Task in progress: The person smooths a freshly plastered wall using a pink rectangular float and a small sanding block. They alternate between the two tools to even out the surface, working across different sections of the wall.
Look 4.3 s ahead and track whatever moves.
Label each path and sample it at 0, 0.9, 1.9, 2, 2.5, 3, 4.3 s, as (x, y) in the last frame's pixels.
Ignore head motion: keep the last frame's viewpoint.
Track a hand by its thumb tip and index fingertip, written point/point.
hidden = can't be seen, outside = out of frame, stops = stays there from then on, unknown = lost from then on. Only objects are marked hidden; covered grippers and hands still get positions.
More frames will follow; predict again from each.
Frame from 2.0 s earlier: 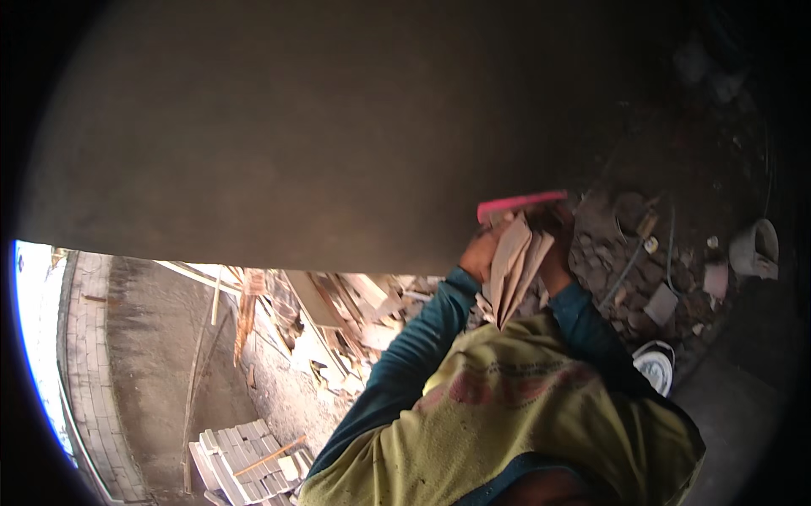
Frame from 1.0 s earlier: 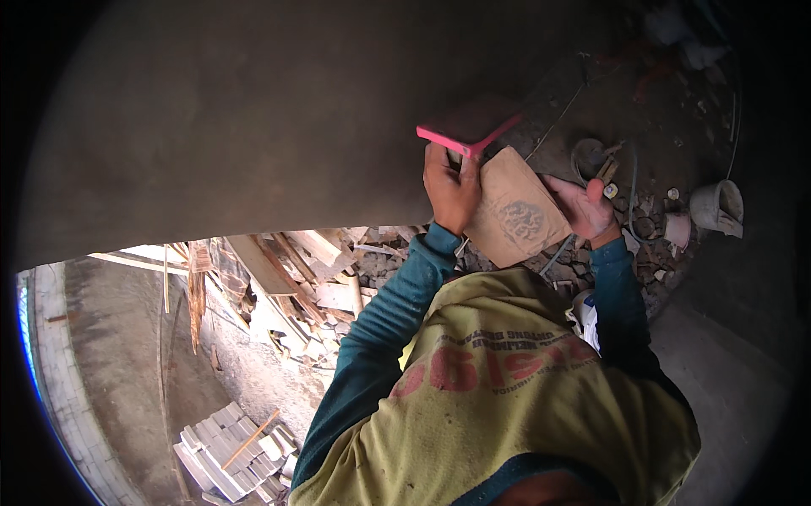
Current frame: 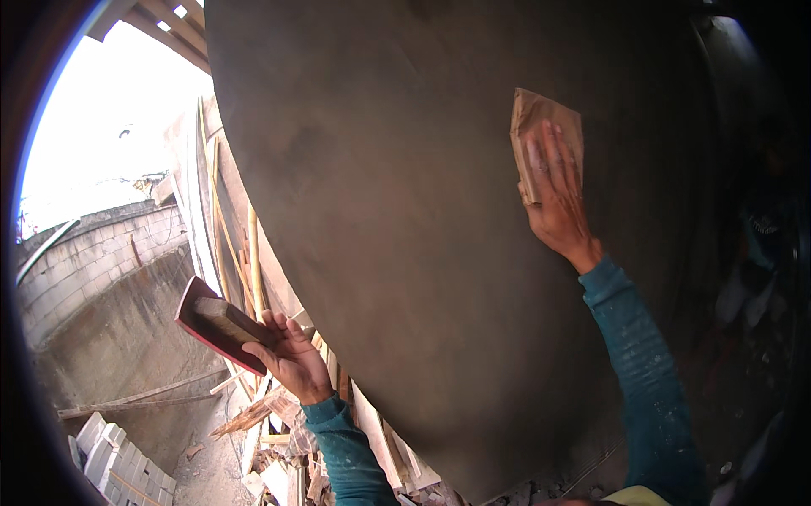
pink rectangular float: (223, 325) (251, 319) (266, 331) (257, 337) (262, 340) (259, 329) (246, 307)
folded brown paper sanding pad: (547, 145) (423, 10) outside outside outside outside (414, 221)
left hand: (246, 349)/(257, 317) (270, 351)/(281, 317) (306, 321)/(291, 303) (304, 322)/(287, 305) (302, 324)/(284, 307) (302, 335)/(281, 316) (259, 346)/(277, 299)
right hand: (521, 183)/(528, 134) (384, 42)/(382, 2) outside outside outside outside (395, 293)/(376, 242)

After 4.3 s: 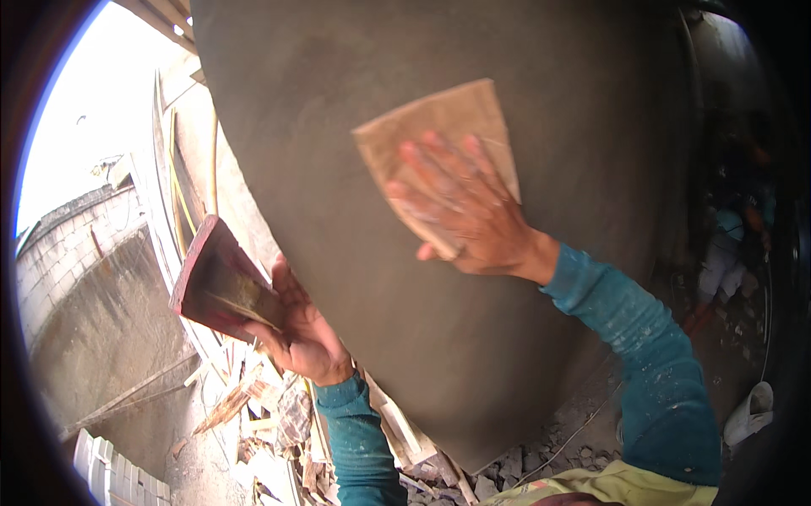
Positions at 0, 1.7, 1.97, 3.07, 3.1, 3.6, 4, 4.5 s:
pink rectangular float: (222, 283) (227, 240) (211, 256) (372, 411) (373, 416) (457, 398) (491, 405) (497, 399)
folded brown paper sanding pad: (441, 162) (597, 218) (484, 258) (591, 328) (598, 311) (618, 247) (619, 242) (604, 297)
left hand: (243, 332)/(261, 269) (240, 301)/(242, 253) (239, 320)/(252, 258) (359, 423)/(331, 395) (367, 418)/(334, 398) (425, 393)/(401, 380) (454, 393)/(430, 382) (466, 389)/(445, 379)
right hand: (416, 250)/(392, 187) (519, 262)/(539, 225) (444, 319)/(460, 277) (559, 323)/(572, 308) (578, 301)/(584, 291) (596, 243)/(615, 232) (594, 256)/(614, 234) (586, 299)/(605, 283)

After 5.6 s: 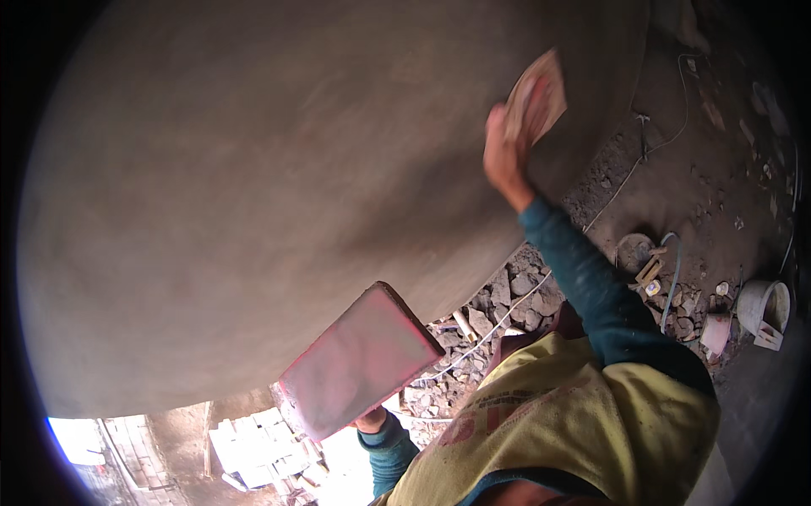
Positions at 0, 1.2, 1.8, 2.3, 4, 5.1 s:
pink rectangular float: (359, 361) (351, 371) (344, 385) (331, 371) (415, 382) (565, 300)
folded brown paper sanding pad: (536, 101) (445, 51) (464, 97) outside hidden (573, 362)
left hand: (335, 376)/(315, 368) (350, 390)/(329, 382) (338, 405)/(325, 392) (332, 404)/(318, 388) (410, 405)/(407, 392) (559, 307)/(558, 299)
right hand: (488, 110)/(531, 76) (368, 142)/(381, 54) (397, 178)/(397, 115) (230, 75)/outside unknown

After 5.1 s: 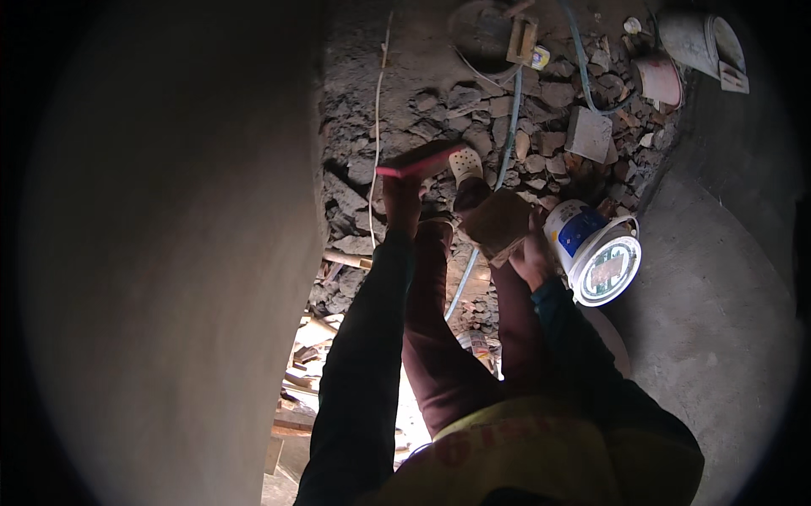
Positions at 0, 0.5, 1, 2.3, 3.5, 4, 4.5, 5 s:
pink rectangular float: (419, 159) (498, 71) (489, 65) hidden hidden hidden hidden hidden
folded brown paper sanding pad: (498, 225) (503, 221) (503, 220) (308, 283) (309, 257) (324, 247) (311, 268) (320, 232)
left hand: (417, 176)/(408, 164) (482, 68)/(477, 71) (476, 54)/(472, 66) (369, 345)/(357, 336) (312, 318)/(295, 309) (297, 318)/(290, 309) (303, 319)/(296, 307) (309, 319)/(299, 305)
right hand: (535, 209)/(513, 203) (546, 217)/(517, 207) (546, 216)/(516, 207) (301, 290)/(304, 274) (304, 264)/(310, 249) (315, 249)/(311, 243) (307, 270)/(305, 258) (314, 236)/(311, 233)

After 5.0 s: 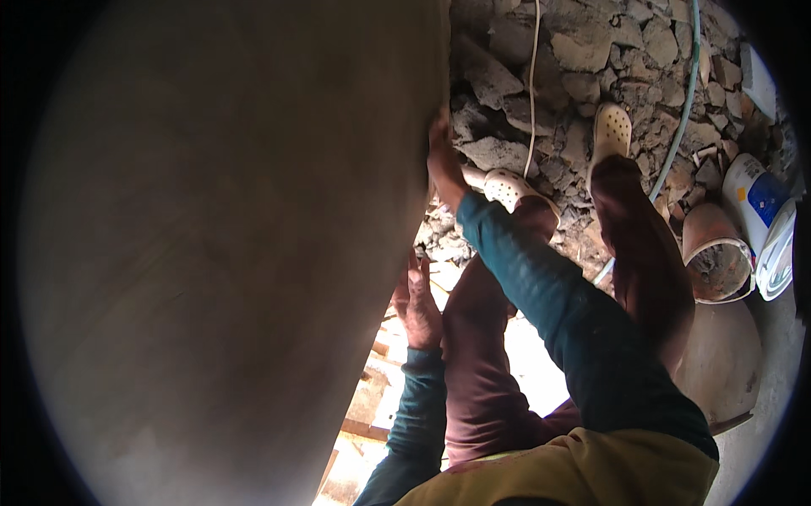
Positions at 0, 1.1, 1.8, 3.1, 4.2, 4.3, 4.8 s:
folded brown paper sanding pad: (442, 126) (423, 66) (435, 68) (434, 135) (436, 11) (407, 32) (422, 1)
left hand: (416, 273)/(396, 245) (439, 314)/(413, 308) (380, 281)/(342, 302) (383, 276)/(359, 282) (405, 248)/(386, 241) (403, 232)/(389, 216) (401, 200)/(384, 172)
right hand: (435, 126)/(423, 132) (395, 160)/(392, 103) (402, 118)/(399, 65) (414, 194)/(409, 149) (402, 48)/(403, 12) (383, 80)/(384, 23) (383, 52)/(383, 1)

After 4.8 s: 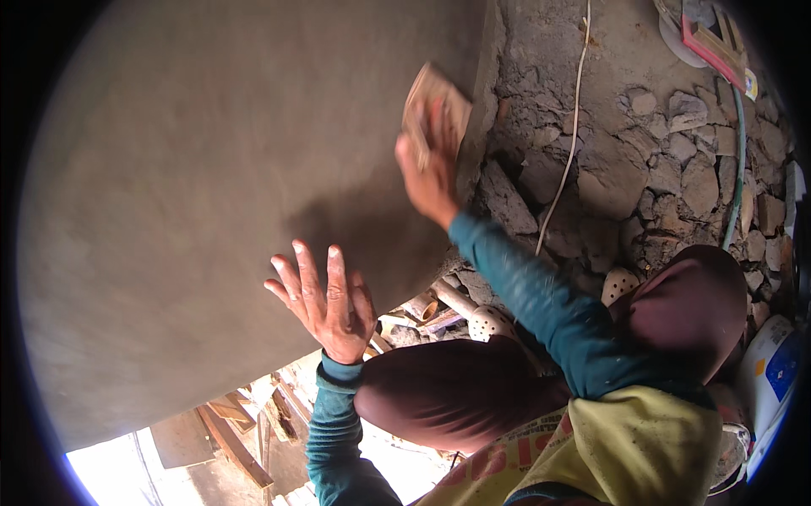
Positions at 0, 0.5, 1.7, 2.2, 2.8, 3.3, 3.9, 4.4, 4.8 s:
folded brown paper sanding pad: (437, 114) (473, 30) (472, 76) (480, 59) (338, 112) (391, 14) (335, 99) (390, 21) outside
left hand: (347, 275)/(332, 242) (356, 270)/(351, 236) (372, 258)/(375, 226) (382, 261)/(390, 230) (357, 248)/(341, 212) (353, 242)/(332, 204) (359, 242)/(337, 203) (363, 234)/(339, 192) (366, 238)/(341, 193)
right hand: (390, 152)/(407, 107) (421, 50)/(431, 33) (432, 110)/(446, 95) (434, 78)/(447, 66) (310, 156)/(304, 96) (337, 72)/(345, 17) (310, 135)/(299, 77) (343, 69)/(350, 16) (330, 6)/outside

